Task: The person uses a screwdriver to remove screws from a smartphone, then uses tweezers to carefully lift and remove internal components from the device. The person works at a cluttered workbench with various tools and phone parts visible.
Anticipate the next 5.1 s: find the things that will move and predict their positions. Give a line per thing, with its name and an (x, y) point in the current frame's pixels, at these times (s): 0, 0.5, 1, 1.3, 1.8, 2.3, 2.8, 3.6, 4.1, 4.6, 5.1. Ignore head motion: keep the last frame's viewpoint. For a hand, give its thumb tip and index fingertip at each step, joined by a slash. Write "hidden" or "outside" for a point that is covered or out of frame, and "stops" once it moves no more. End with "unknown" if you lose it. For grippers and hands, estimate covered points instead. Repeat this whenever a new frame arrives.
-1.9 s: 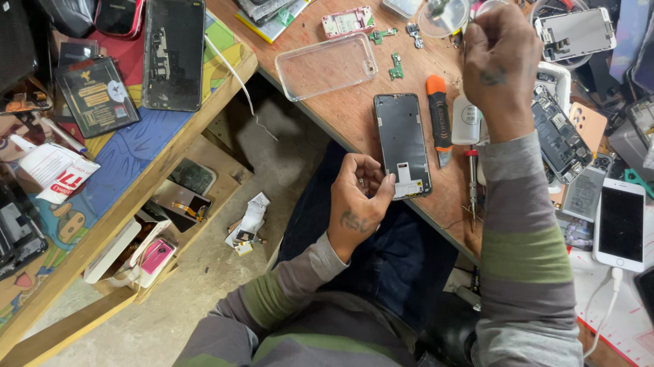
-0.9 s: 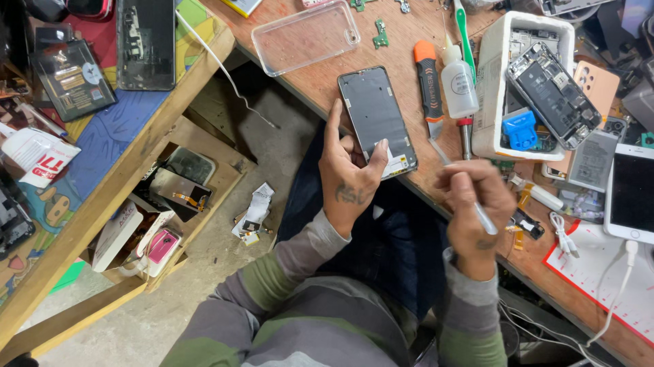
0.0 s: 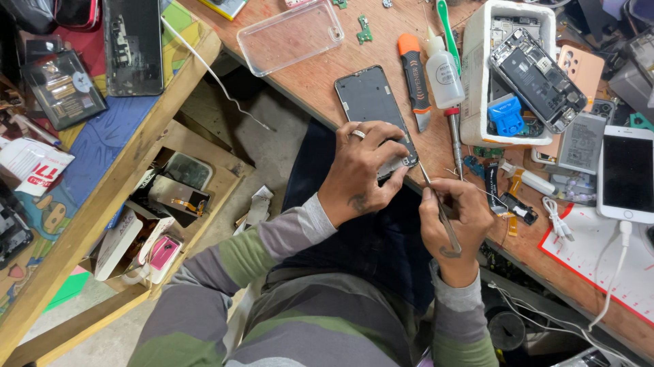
metal tweezers: (438, 206) (437, 205) (436, 203) (437, 199) (435, 202) (433, 198) (428, 198) (432, 192) (432, 193) (430, 202) (426, 191)
right hand: (431, 188)/(437, 185) (427, 188)/(434, 189) (428, 186)/(434, 190) (427, 178)/(433, 185) (426, 182)/(434, 188) (424, 178)/(432, 184) (417, 180)/(426, 188) (422, 172)/(430, 181) (423, 175)/(431, 182) (419, 187)/(427, 192) (415, 176)/(423, 180)

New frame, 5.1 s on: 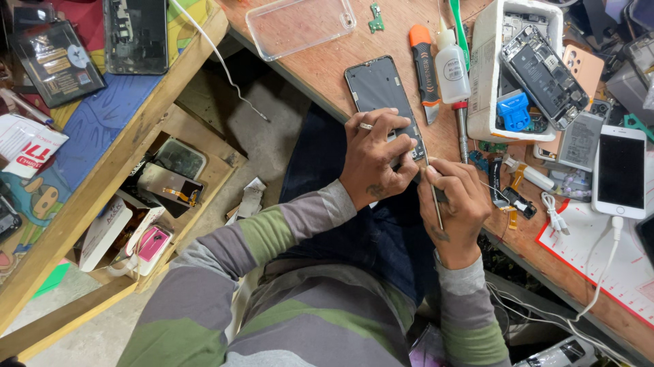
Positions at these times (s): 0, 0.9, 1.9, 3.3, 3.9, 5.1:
metal tweezers: (432, 187) (439, 193) (434, 190) (432, 166) (425, 147) (439, 196)
right hand: (421, 172)/(430, 176) (428, 179)/(439, 181) (425, 176)/(434, 181) (423, 154)/(431, 156) (415, 137)/(423, 132) (427, 182)/(437, 186)

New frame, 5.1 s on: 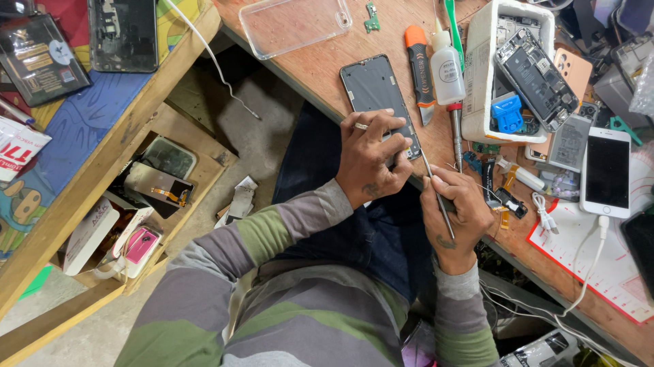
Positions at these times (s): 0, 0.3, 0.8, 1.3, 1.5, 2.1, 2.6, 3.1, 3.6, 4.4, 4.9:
metal tweezers: (436, 193) (435, 192) (435, 185) (434, 179) (439, 186) (452, 189) (455, 191) (442, 168) (432, 164) (428, 170) (444, 159)
right hand: (425, 178)/(435, 183) (425, 178)/(435, 184) (425, 169)/(433, 173) (424, 164)/(432, 167) (430, 170)/(436, 174) (440, 172)/(444, 170) (441, 173)/(445, 171) (431, 153)/(436, 150) (423, 150)/(431, 154) (418, 154)/(425, 154) (430, 141)/(436, 143)

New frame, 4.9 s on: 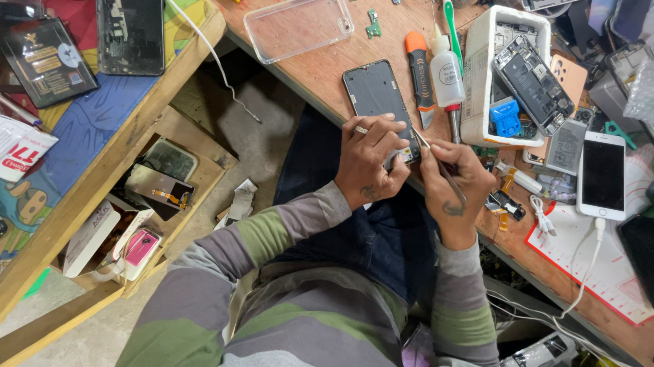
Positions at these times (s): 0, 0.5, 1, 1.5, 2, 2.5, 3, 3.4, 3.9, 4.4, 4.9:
metal tweezers: (439, 165) (433, 164) (431, 164) (433, 165) (427, 157) (419, 173) (432, 152) (437, 167) (438, 163) (437, 151) (437, 162)
left hand: (397, 158)/(400, 147) (396, 158)/(401, 146) (397, 158)/(401, 147) (396, 157)/(400, 148) (396, 158)/(400, 149) (396, 125)/(403, 112) (404, 115)/(401, 111) stops
right hand: (426, 147)/(431, 149) (422, 146)/(427, 149) (421, 148)/(427, 148) (421, 148)/(427, 150) (417, 139)/(424, 140) (411, 157)/(418, 160) (422, 134)/(429, 138) (426, 152)/(431, 153) (427, 147)/(432, 150) (426, 136)/(433, 137) (425, 147)/(431, 150)

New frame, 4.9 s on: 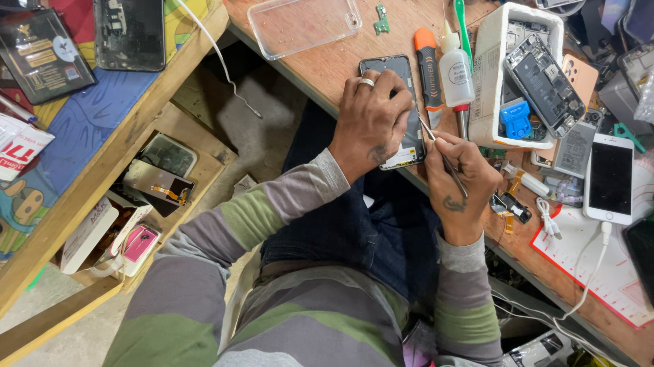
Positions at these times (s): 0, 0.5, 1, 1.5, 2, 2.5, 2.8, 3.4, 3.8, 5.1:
dark smartphone screen panel: (392, 112) (392, 111) (391, 110) (389, 111) (390, 110) (392, 111) (390, 110) (396, 131) stops
metal tweezers: (442, 157) (437, 147) (425, 154) (434, 156) (437, 154) (434, 137) (432, 147) (432, 157) (429, 167) (450, 156)
right hand: (431, 142)/(437, 145) (426, 133)/(431, 133) (418, 142)/(425, 147) (425, 140)/(433, 144) (428, 136)/(435, 138) (424, 121)/(433, 122) (424, 130)/(432, 134) (423, 139)/(431, 145) (422, 150)/(430, 158) (439, 141)/(445, 142)

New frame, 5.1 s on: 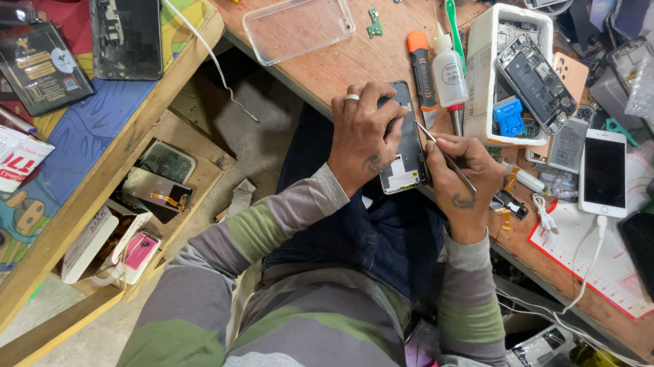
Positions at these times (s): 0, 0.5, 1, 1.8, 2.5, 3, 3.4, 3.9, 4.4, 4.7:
metal tweezers: (446, 157) (449, 164) (443, 146) (423, 166) (425, 142) (435, 146) (436, 149) (424, 145) (422, 133) (423, 142)
right hand: (435, 143)/(440, 144) (438, 150)/(442, 147) (432, 132)/(439, 132) (414, 152)/(422, 158) (415, 131)/(424, 129) (424, 132)/(430, 131) (426, 134)/(432, 134) (416, 129)/(423, 129) (414, 120)/(422, 120) (414, 130)/(423, 129)

